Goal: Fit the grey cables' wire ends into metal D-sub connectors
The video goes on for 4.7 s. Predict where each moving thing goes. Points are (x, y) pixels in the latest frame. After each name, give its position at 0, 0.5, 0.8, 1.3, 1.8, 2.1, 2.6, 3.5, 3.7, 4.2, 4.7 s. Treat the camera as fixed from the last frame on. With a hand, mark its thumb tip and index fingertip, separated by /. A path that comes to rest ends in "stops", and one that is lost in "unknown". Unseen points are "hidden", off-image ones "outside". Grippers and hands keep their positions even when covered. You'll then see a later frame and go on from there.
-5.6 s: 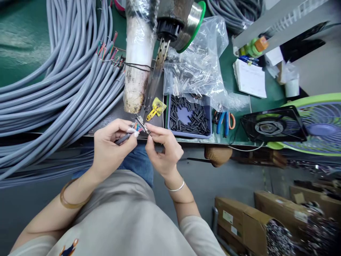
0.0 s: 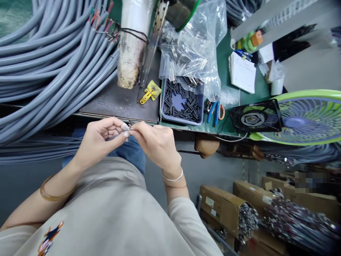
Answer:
grey cable with coloured wire ends: (120, 132) (126, 145) (121, 122) (128, 127) (126, 127) (125, 123) (121, 124) (117, 116) (118, 113) stops
metal D-sub connector: (131, 126) (154, 142) (138, 117) (144, 125) (144, 124) (140, 119) (137, 115) (136, 103) (138, 100) (137, 96) (136, 99)
small black heat-shrink sleeve: hidden hidden (194, 98) (145, 120) (136, 120) hidden hidden hidden hidden hidden hidden
left hand: (134, 138)/(130, 131) (145, 148)/(138, 147) (136, 123)/(130, 120) (141, 130)/(135, 128) (136, 128)/(134, 120) (138, 125)/(132, 117) (134, 126)/(127, 125) (133, 113)/(128, 113) (134, 109)/(130, 109) (134, 105)/(128, 107) (134, 107)/(128, 107)
right hand: (129, 132)/(133, 135) (186, 102)/(186, 106) (191, 100)/(188, 102) (149, 118)/(146, 124) (149, 125)/(148, 112) (144, 125)/(140, 119) (147, 121)/(144, 116) (145, 119)/(148, 122) (147, 114)/(150, 119) (145, 110)/(146, 113) (140, 111)/(140, 115)

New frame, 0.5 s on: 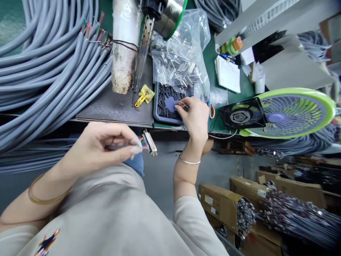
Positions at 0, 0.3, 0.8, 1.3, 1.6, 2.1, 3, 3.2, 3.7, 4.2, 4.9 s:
grey cable with coloured wire ends: (124, 147) (118, 126) (124, 130) (123, 131) (122, 127) (118, 128) (114, 120) (114, 118) (112, 115) (112, 116) (113, 118)
metal D-sub connector: (150, 143) (134, 120) (140, 128) (139, 126) (136, 122) (133, 118) (132, 107) (133, 105) (132, 101) (131, 104) (132, 106)
small black heat-shrink sleeve: hidden (185, 101) (141, 123) (132, 123) hidden hidden hidden hidden hidden hidden hidden
left hand: (142, 149)/(136, 148) (133, 126)/(127, 123) (138, 132)/(132, 131) (132, 131)/(130, 124) (134, 128)/(128, 120) (130, 129)/(123, 128) (129, 117)/(124, 117) (130, 113)/(126, 114) (130, 109)/(124, 111) (130, 111)/(123, 111) (128, 115)/(127, 116)
right hand: (179, 104)/(179, 108) (182, 102)/(180, 104) (144, 121)/(142, 127) (145, 127)/(143, 115) (140, 128)/(136, 122) (143, 124)/(139, 119) (140, 122)/(143, 125) (142, 117)/(145, 121) (140, 114)/(141, 117) (136, 114)/(136, 118) (136, 116)/(137, 122)

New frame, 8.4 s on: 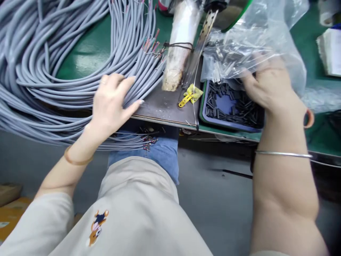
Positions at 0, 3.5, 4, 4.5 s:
grey cable with coloured wire ends: hidden (143, 117) (147, 120) (173, 125)
left hand: (137, 105)/(132, 83) (151, 122)/(145, 129) (151, 123)/(153, 123) (182, 131)/(176, 128)

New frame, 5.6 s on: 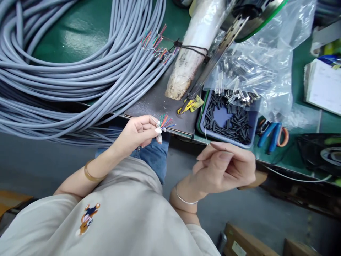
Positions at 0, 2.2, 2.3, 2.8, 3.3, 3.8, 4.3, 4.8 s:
grey cable with coloured wire ends: (158, 128) (160, 124) (163, 123) (166, 133) (158, 135) (158, 136) (158, 135) (164, 134)
left hand: (165, 133)/(158, 130) (172, 131)/(159, 127) (174, 132)/(162, 127) (170, 135)/(172, 135) (171, 137)/(168, 137) (169, 138)/(168, 140) (169, 136)/(169, 136) (169, 135)/(172, 134)

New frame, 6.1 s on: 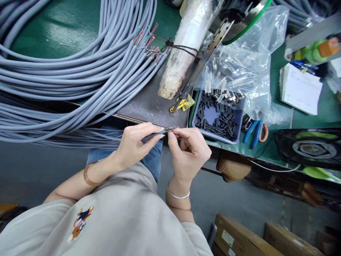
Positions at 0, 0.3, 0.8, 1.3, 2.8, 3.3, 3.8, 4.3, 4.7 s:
grey cable with coloured wire ends: (155, 134) (155, 134) (157, 134) (153, 130) (150, 136) stops
left hand: (163, 135)/(166, 136) (162, 135)/(166, 135) (161, 136)/(166, 135) (167, 135)/(159, 131) (158, 140)/(156, 140) (166, 139)/(153, 137) (160, 136)/(156, 138) (159, 134)/(158, 139) (159, 134)/(158, 141)
right hand: (172, 132)/(170, 132) (172, 132)/(170, 133) (170, 132)/(170, 133) (165, 132)/(164, 135) (158, 143)/(158, 140) (160, 139)/(160, 141) (162, 133)/(161, 136) (164, 132)/(163, 135) (165, 132)/(164, 135)

